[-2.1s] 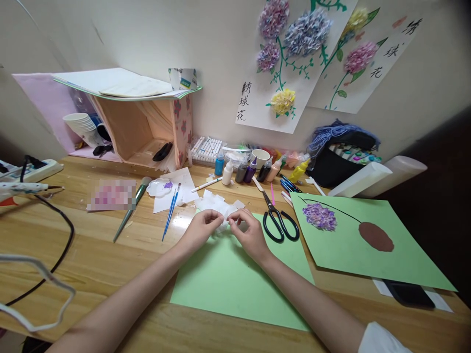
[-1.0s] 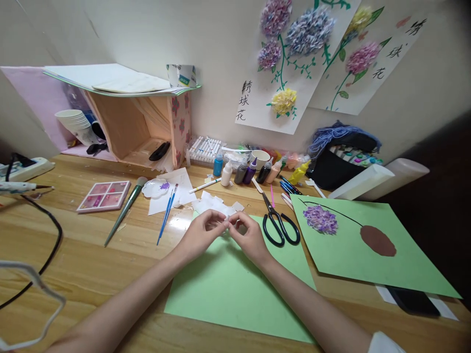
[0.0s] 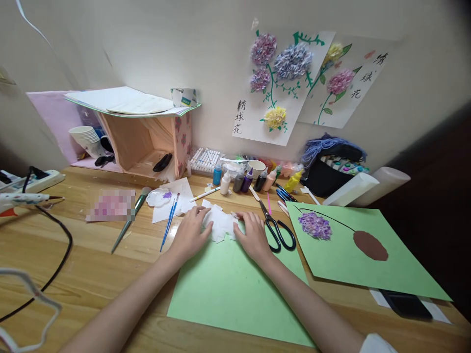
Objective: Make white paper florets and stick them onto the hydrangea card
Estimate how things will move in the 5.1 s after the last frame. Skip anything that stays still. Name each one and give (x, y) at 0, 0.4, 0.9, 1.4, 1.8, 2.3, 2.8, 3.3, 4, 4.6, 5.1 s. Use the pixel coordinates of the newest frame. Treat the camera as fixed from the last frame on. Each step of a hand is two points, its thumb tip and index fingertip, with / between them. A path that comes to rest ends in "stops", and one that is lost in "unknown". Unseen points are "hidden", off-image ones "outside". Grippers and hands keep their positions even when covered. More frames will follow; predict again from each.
pile of white tissue squares: (220, 224) (219, 230) (224, 239) stops
small white tissue piece: hidden hidden hidden hidden (206, 202) (226, 226) (226, 230) (225, 232) (225, 226) hidden hidden
left hand: (211, 222)/(214, 212) (222, 236)/(221, 220) (206, 206)/(207, 205) (204, 203)/(208, 201) (205, 201)/(207, 198) (221, 226)/(222, 224) (226, 232)/(227, 234) (223, 232)/(227, 236) (211, 229)/(210, 238) (225, 237)/(227, 236) (223, 234)/(224, 236)
right hand: (236, 224)/(235, 216) (227, 233)/(224, 222) (235, 226)/(229, 226) (237, 225)/(231, 226) (238, 223)/(232, 223) (231, 226)/(229, 230) (230, 229)/(229, 231) (229, 232)/(226, 232) (236, 224)/(236, 226) (228, 232)/(230, 235) (226, 233)/(227, 236)

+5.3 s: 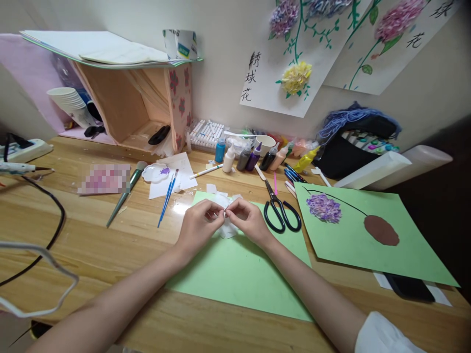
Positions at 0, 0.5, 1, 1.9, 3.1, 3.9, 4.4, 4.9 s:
small white tissue piece: (224, 212) (223, 213) (224, 215) (223, 214) (226, 211) (235, 202) (226, 208) hidden
right hand: (226, 212)/(227, 214) (225, 214)/(226, 214) (225, 214)/(227, 214) (224, 214)/(226, 214) (228, 211)/(229, 213) (241, 198)/(241, 202) (230, 209)/(229, 209) (230, 206)/(232, 210)

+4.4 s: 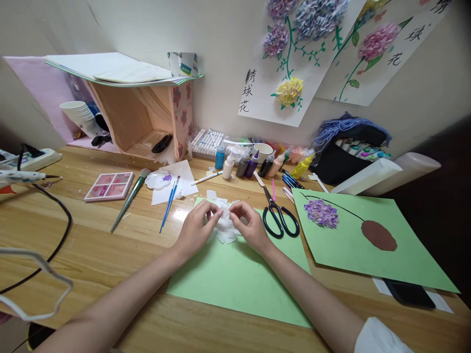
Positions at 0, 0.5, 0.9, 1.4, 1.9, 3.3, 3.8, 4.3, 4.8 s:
left hand: (222, 212)/(221, 218) (224, 217)/(223, 218) (221, 216)/(221, 218) (222, 217)/(223, 217) (223, 217)/(226, 217) (223, 220)/(230, 214) stops

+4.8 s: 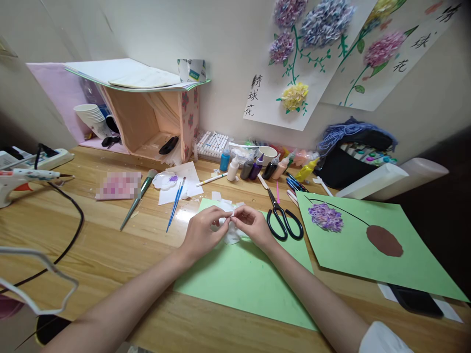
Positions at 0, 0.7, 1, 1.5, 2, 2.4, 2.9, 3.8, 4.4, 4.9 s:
left hand: (229, 221)/(236, 215) (228, 221)/(236, 213) (228, 220)/(236, 214) (228, 221)/(235, 215) (229, 221)/(231, 220) (228, 220)/(230, 223) (228, 221)/(230, 224) (212, 200)/(211, 204) (227, 212)/(226, 217) (229, 216)/(226, 219)
right hand: (231, 219)/(233, 218) (234, 216)/(233, 217) (235, 215)/(234, 217) (234, 216)/(234, 217) (231, 218)/(232, 220) (230, 219)/(233, 222) (230, 220)/(233, 224) (234, 217)/(237, 221) (234, 215)/(238, 206) (235, 215)/(237, 208)

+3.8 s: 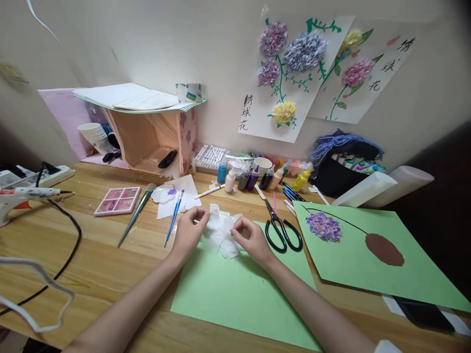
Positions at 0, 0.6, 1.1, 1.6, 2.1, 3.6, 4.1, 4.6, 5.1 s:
left hand: (210, 213)/(209, 217) (225, 225)/(224, 230) (227, 229)/(225, 232) (216, 234)/(212, 226) (212, 228)/(210, 225) (229, 229)/(227, 232) stops
right hand: (232, 230)/(236, 234) (232, 228)/(236, 218) (233, 228)/(235, 220) (237, 223)/(238, 219) (224, 242)/(215, 240) (234, 230)/(232, 229) (231, 233)/(228, 232) stops

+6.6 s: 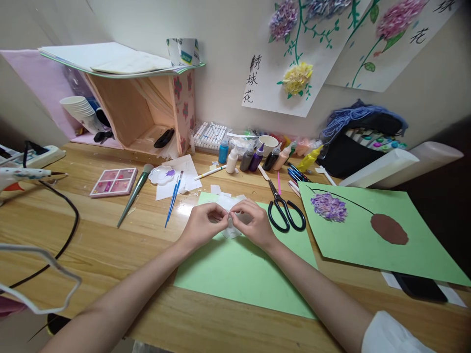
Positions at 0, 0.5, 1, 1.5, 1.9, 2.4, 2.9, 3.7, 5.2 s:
small white tissue piece: (230, 218) (230, 211) (230, 211) (229, 217) (227, 214) (230, 207) (236, 204) hidden hidden
left hand: (231, 218)/(229, 218) (224, 216)/(223, 216) (224, 216)/(224, 217) (226, 215)/(221, 218) (226, 211)/(225, 218) (223, 209)/(224, 217) (217, 206)/(220, 206) (219, 210)/(222, 209) (229, 210)/(229, 215)
right hand: (232, 214)/(230, 217) (236, 209)/(236, 214) (237, 208)/(238, 213) (233, 214)/(231, 216) (232, 214)/(231, 216) (238, 206)/(237, 210) (243, 201)/(241, 204) (235, 209)/(235, 209) (233, 210)/(234, 200)

